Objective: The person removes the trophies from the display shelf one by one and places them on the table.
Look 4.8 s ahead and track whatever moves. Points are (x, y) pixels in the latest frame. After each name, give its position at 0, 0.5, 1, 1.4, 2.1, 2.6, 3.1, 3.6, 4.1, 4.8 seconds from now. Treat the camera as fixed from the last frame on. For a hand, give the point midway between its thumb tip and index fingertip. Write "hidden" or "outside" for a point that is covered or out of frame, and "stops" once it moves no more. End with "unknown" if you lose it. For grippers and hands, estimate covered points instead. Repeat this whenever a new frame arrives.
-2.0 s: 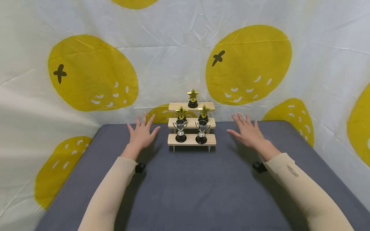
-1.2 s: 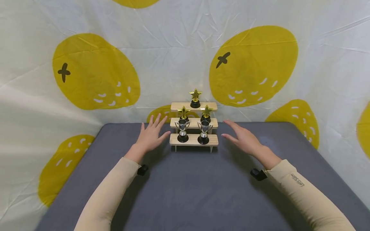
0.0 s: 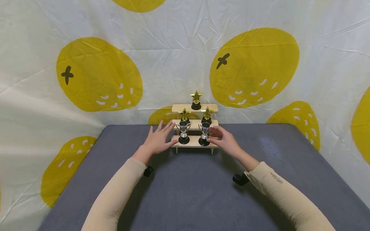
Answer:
silver cup trophy: (205, 134) (205, 134) (205, 134) (204, 134) (203, 134) (204, 134) (204, 140) (205, 147) (208, 154) (214, 159)
right hand: (212, 135) (210, 136) (209, 136) (208, 135) (207, 135) (208, 133) (210, 139) (212, 147) (214, 152) (219, 158)

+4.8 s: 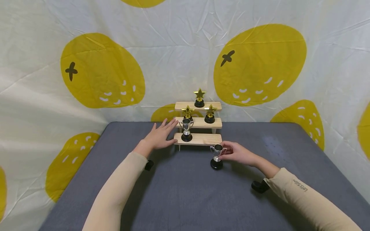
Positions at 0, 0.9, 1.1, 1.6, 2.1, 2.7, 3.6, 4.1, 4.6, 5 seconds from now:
right hand: (222, 156) (222, 158) (222, 158) (228, 155) (230, 143) (221, 131) (198, 124) (195, 124) (191, 126) (190, 127)

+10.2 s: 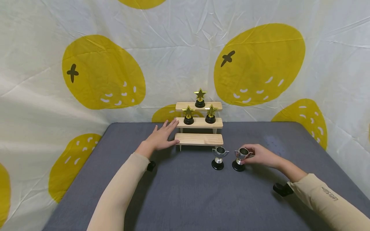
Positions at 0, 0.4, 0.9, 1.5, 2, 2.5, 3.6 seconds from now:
right hand: (243, 160) (242, 160) (245, 158) (253, 147) (251, 131) (242, 115) (219, 111)

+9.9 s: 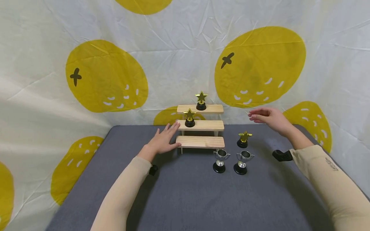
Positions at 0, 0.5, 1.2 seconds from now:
right hand: (255, 115) (238, 108) (214, 103)

